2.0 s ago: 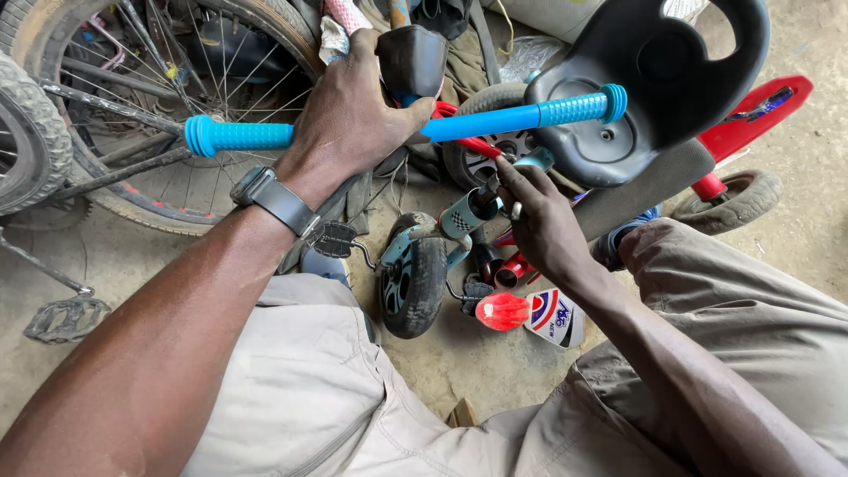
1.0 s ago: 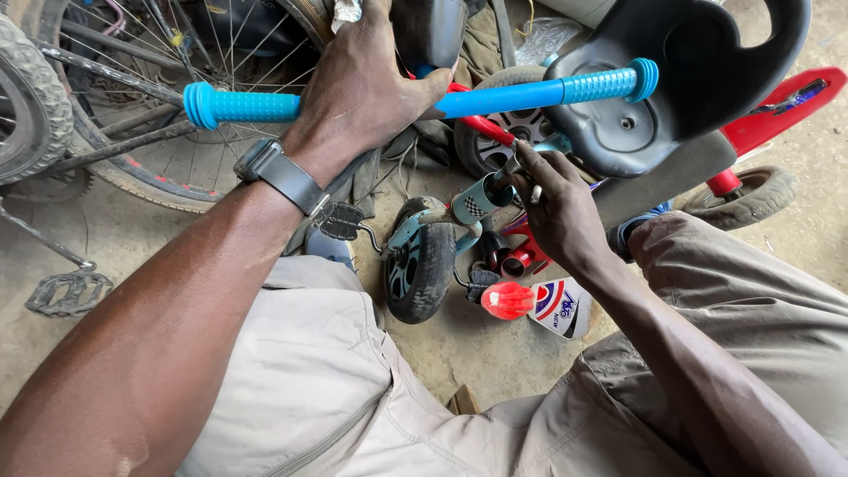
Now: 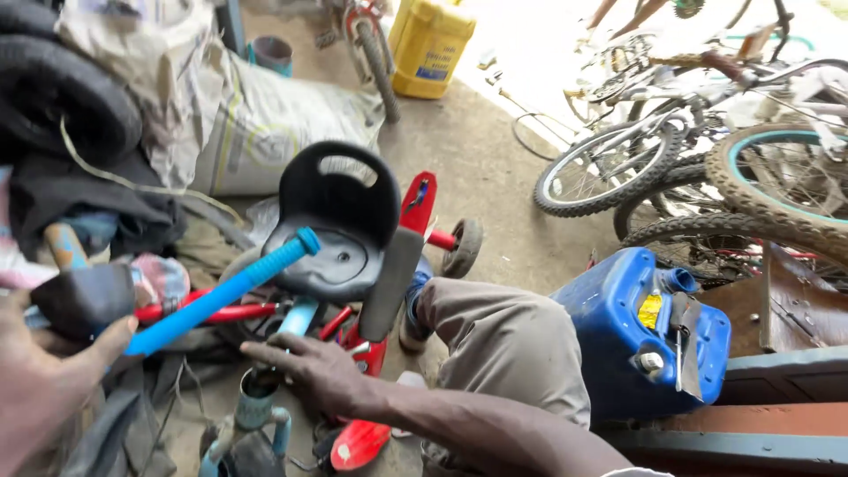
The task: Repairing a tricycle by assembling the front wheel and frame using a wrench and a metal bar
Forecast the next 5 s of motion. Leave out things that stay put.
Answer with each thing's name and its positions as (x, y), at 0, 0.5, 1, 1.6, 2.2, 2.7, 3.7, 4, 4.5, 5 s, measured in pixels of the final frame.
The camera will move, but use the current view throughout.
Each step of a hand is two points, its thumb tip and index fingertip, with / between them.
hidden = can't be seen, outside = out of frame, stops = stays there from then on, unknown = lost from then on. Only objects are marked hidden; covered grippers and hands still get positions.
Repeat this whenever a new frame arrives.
blue tricycle handlebar: (126, 347) (140, 341) (102, 319) (87, 310) (87, 299) (93, 302) (63, 286) (61, 293) (57, 299) (49, 298)
metal ring wrench: (332, 368) (358, 377) (346, 356) (332, 331) (380, 301) (411, 281) (349, 310) (333, 320) (339, 331) (313, 356)
light blue tricycle frame with black seat: (318, 281) (327, 283) (310, 283) (297, 286) (304, 283) (315, 274) stops
left hand: (120, 334)/(61, 295) (148, 326)/(47, 307) (129, 282)/(93, 277) (83, 279)/outside (78, 270)/outside (82, 272)/outside (43, 260)/outside (41, 264)/outside (33, 266)/(5, 281) (23, 267)/outside
right hand: (286, 378)/(248, 349) (277, 377)/(264, 351) (288, 363)/(253, 338) (303, 335)/(290, 305) (281, 367)/(262, 336) (387, 278)/(387, 288) (337, 332)/(327, 333) (332, 330)/(315, 318) (338, 345)/(322, 358) (319, 355)/(301, 375)

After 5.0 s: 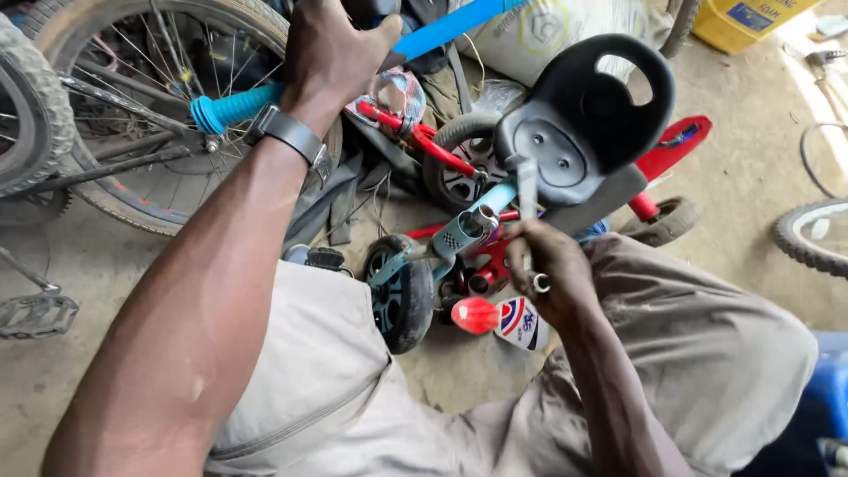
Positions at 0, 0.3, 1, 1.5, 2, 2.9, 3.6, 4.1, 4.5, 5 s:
blue tricycle handlebar: (392, 56) (400, 58) (402, 64) (406, 59) (411, 68) (425, 81) (534, 187) (450, 196) (417, 227) (412, 231)
metal ring wrench: (529, 223) (489, 243) (515, 239) (517, 218) (558, 208) (545, 210) (584, 231) (507, 216) (519, 218) (519, 217)
light blue tricycle frame with black seat: (533, 167) (533, 167) (533, 167) (533, 167) (533, 167) (533, 167) (533, 167) (547, 178) stops
left hand: (394, 18)/(371, 16) (400, 21)/(377, 21) (400, 30)/outside (404, 28)/outside (408, 33)/outside (419, 56)/(385, 20) (509, 175)/(483, 154) (431, 188)/(413, 198) (392, 229)/(382, 242) (394, 230)/(381, 244)
right hand: (533, 225)/(511, 231) (495, 245)/(476, 259) (514, 231)/(500, 245) (515, 227)/(496, 245) (546, 223)/(515, 235) (531, 219)/(505, 218) (563, 234)/(559, 224) (479, 239)/(497, 217) (487, 237)/(503, 217) (499, 239)/(508, 219)

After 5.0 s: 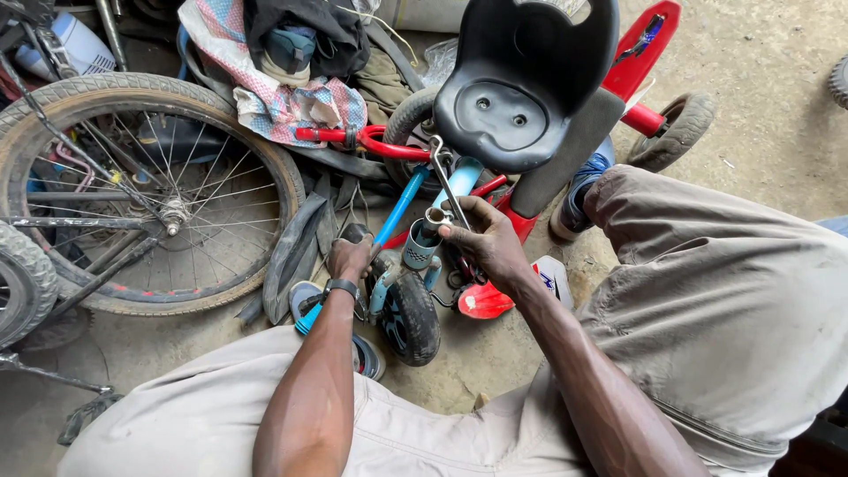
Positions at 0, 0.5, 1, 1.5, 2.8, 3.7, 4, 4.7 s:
blue tricycle handlebar: (380, 238) (357, 273) stops
metal ring wrench: (452, 201) (457, 218) (495, 178) (457, 234) (468, 215) (446, 213) stops
left hand: (370, 240)/(365, 256) (436, 238)/(435, 201) (450, 243)/(437, 212) (448, 242)/(432, 211) (448, 250)/(430, 209) (444, 247)/(427, 218) (385, 276)/(374, 265) (446, 275)/(417, 276)
right hand: (436, 233)/(445, 206) (466, 240)/(458, 227) (495, 218)/(488, 194) (458, 259)/(449, 242) (437, 246)/(455, 206) (426, 238)/(448, 227) (423, 233)/(436, 212) (436, 240)/(450, 222)

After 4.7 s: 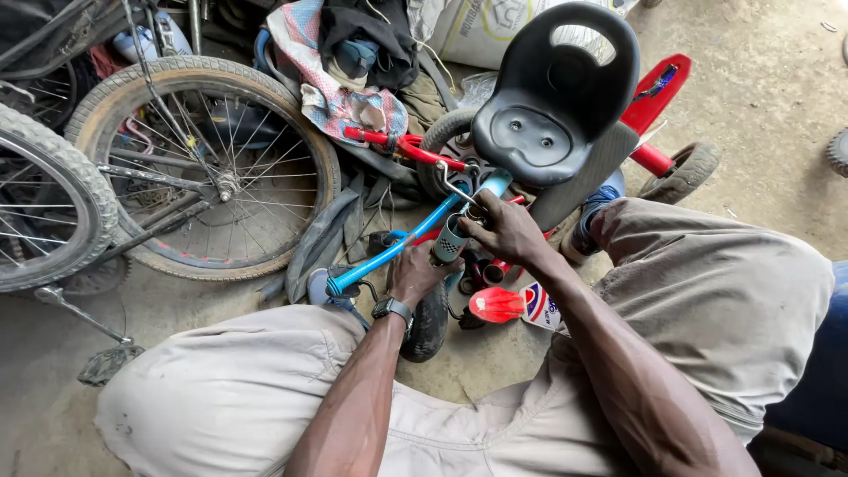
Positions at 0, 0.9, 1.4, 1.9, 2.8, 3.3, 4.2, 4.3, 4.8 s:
blue tricycle handlebar: (400, 245) (400, 245) (400, 245) (400, 245) (394, 239) (372, 225) (324, 162) (312, 144) (323, 63)
metal ring wrench: (470, 200) (479, 208) (474, 208) (479, 202) (488, 188) (487, 176) (505, 173) (503, 163) (498, 93)
light blue tricycle frame with black seat: (517, 155) (515, 143) (516, 142) (516, 142) (498, 151) stops
tricycle front wheel with fork and pedals: (424, 313) (418, 303) (410, 295) (398, 291) stops
left hand: (465, 263)/(438, 262) (452, 261)/(438, 254) (452, 266)/(437, 254) (392, 234)/(391, 213) (374, 231)/(373, 216) (359, 229)/(359, 233) (305, 163)/(329, 152) (362, 159)/(361, 152) (416, 58)/(408, 81)
right hand: (463, 225)/(477, 211) (450, 230)/(463, 196) (439, 220)/(459, 205) (473, 192)/(466, 211) (486, 183)/(472, 193) (484, 174)/(469, 180) (497, 177)/(482, 191) (490, 168)/(477, 185) (491, 111)/(478, 114)

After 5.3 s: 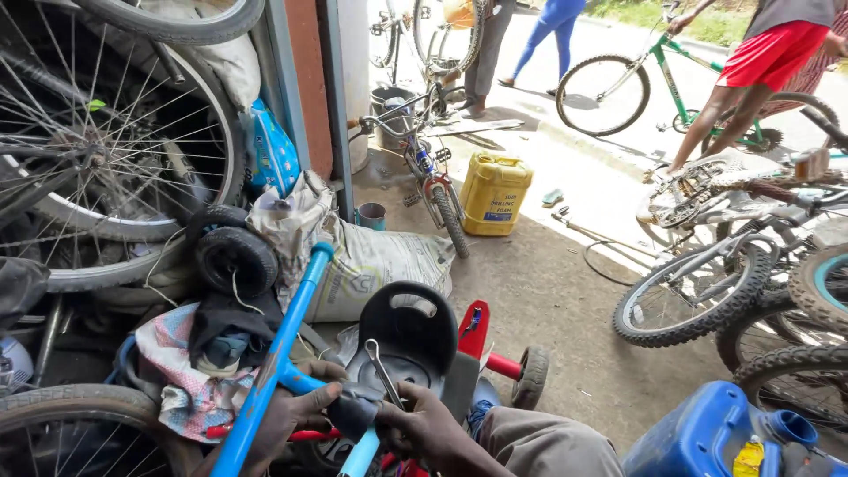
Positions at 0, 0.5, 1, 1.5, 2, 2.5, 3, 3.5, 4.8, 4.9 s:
blue tricycle handlebar: (272, 368) (292, 355) (297, 358) (341, 387) (348, 397) (354, 396) (360, 385) (377, 390) (371, 400) (371, 401)
metal ring wrench: (392, 391) (412, 383) (414, 381) (425, 363) (413, 368) (420, 357) (421, 356) (421, 369) (426, 389) (423, 386)
left hand: (339, 389)/(343, 379) (328, 366)/(322, 336) (334, 375)/(337, 346) (367, 398)/(366, 397) (340, 370)/(349, 384) (333, 328)/(361, 355) (324, 326)/(352, 333) (320, 331)/(348, 336) (351, 347)/(371, 346) (352, 349)/(372, 347)
right hand: (378, 407)/(374, 403) (384, 394)/(386, 397) (392, 404)/(386, 376) (425, 360)/(400, 360) (414, 368)/(382, 363) (413, 362)/(398, 342) (414, 355)/(396, 336) (416, 353)/(391, 343) (430, 357)/(402, 359) (428, 353)/(400, 356)

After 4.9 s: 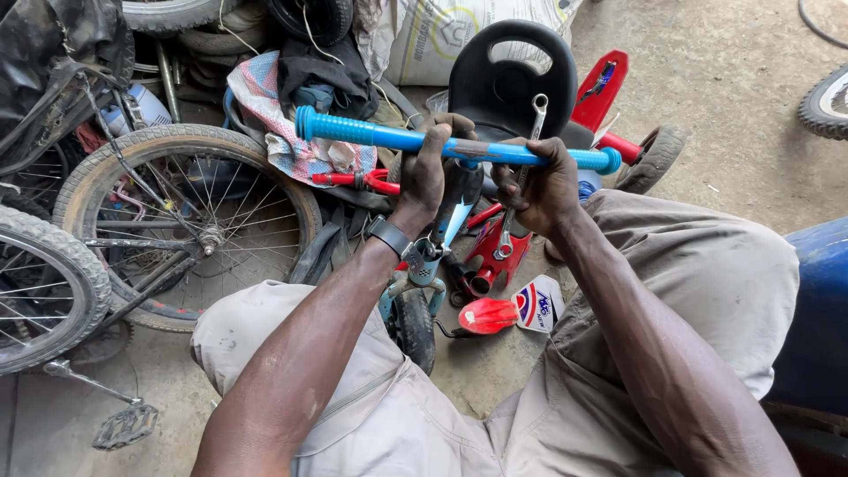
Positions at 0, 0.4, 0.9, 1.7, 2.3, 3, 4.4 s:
blue tricycle handlebar: (466, 148) (465, 154) (460, 158) (464, 175) (462, 140) (468, 174) (453, 158)
metal ring wrench: (522, 178) (538, 216) (503, 142) (499, 170) (466, 129) (460, 154) (444, 136)
light blue tricycle frame with black seat: (485, 172) (485, 172) (485, 172) (473, 150) (466, 157) (461, 154) (463, 140)
left hand: (445, 123)/(468, 126) (442, 134)/(461, 130) (445, 137)/(454, 124) (413, 291)/(410, 278) (406, 280)/(408, 280) (408, 281)/(415, 268) (419, 276)/(415, 278)
right hand: (535, 140)/(500, 142) (527, 234)/(537, 248) (462, 193)/(456, 143) (481, 188)/(492, 173) (464, 166)/(477, 155) (472, 190)/(468, 169) (453, 184)/(461, 168)

